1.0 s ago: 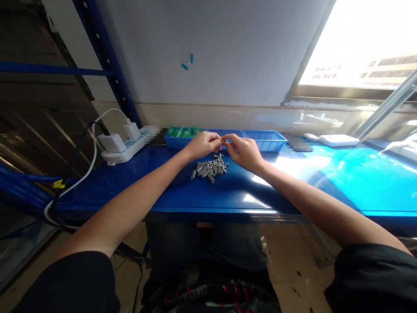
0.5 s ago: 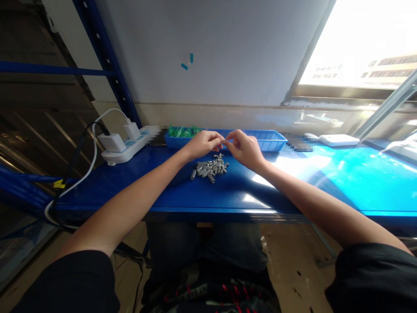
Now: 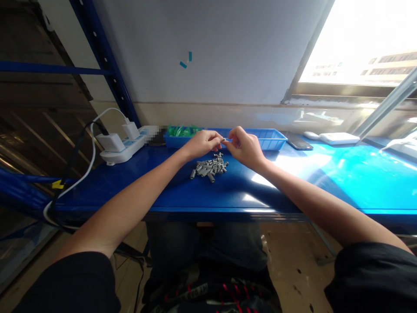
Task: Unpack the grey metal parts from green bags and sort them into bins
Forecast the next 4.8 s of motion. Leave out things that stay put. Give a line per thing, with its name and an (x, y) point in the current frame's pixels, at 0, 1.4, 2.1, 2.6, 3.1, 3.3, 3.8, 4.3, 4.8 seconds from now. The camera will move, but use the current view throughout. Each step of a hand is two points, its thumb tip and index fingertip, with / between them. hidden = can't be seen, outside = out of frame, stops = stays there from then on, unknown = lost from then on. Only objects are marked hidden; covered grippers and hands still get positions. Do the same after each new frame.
small grey metal part: (224, 140) (226, 137) (260, 124) hidden hidden hidden hidden hidden hidden
small grey metal part: hidden hidden hidden (211, 160) (219, 145) stops
left hand: (224, 139)/(224, 145) (226, 140)/(225, 138) (210, 164)/(210, 164) (209, 161)/(210, 162) (221, 146)/(217, 147) (219, 146)/(217, 148) (217, 149)/(221, 145) (219, 143)/(217, 148) (221, 141)/(218, 149)
right hand: (225, 143)/(227, 139) (227, 134)/(229, 145) (256, 126)/(258, 124) (228, 142)/(227, 136) (218, 150)/(219, 151) (219, 150)/(219, 153) (221, 148)/(221, 155) (222, 148)/(221, 143) (224, 147)/(223, 148)

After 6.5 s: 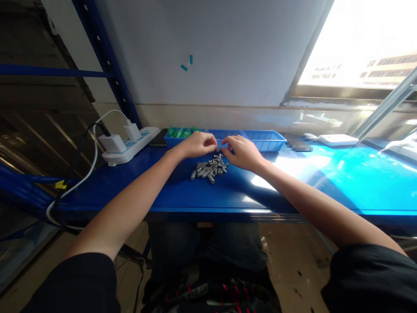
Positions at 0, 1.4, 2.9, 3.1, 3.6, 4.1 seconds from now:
small grey metal part: (217, 147) (217, 148) (219, 146) (217, 145) (233, 132) hidden
left hand: (216, 150)/(215, 151) (219, 146)/(214, 152) (218, 147)/(218, 147) (217, 145)/(218, 148) (216, 155)/(214, 156) (208, 161)/(208, 162)
right hand: (222, 149)/(221, 145) (220, 152)/(218, 152) (221, 149)/(219, 150) (221, 148)/(219, 145) (236, 137)/(236, 135) (234, 138)/(234, 135)

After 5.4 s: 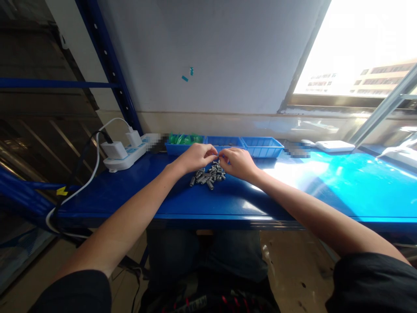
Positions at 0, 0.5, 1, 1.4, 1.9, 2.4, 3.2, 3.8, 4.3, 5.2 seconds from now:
small grey metal part: (218, 155) (218, 157) (218, 157) (218, 157) (220, 148) (236, 134) hidden hidden hidden hidden
small grey metal part: hidden hidden hidden hidden hidden hidden hidden (207, 156) (214, 157) (217, 151)
left hand: (217, 158)/(217, 156) (216, 160)/(217, 158) (217, 159)/(217, 159) (217, 158)/(218, 159) (219, 156)/(220, 150) (210, 165)/(207, 164) (202, 164)/(205, 164) (206, 160)/(208, 155) (213, 157)/(215, 149) (219, 150)/(214, 160)
right hand: (221, 158)/(219, 159) (221, 160)/(220, 161) (222, 158)/(219, 158) (221, 159)/(219, 158) (222, 152)/(222, 156) (238, 138)/(238, 138) (224, 151)/(223, 146) (218, 161)/(216, 156) (217, 161)/(216, 162) (221, 153)/(220, 151)

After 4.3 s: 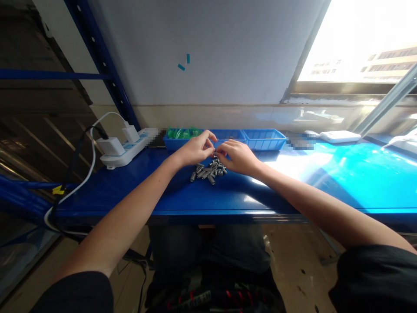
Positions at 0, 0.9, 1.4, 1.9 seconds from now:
small grey metal part: (215, 151) (218, 144) stops
left hand: (214, 151)/(216, 143) (220, 143)/(215, 154) unknown
right hand: (218, 155)/(218, 156) (222, 146)/(221, 145) stops

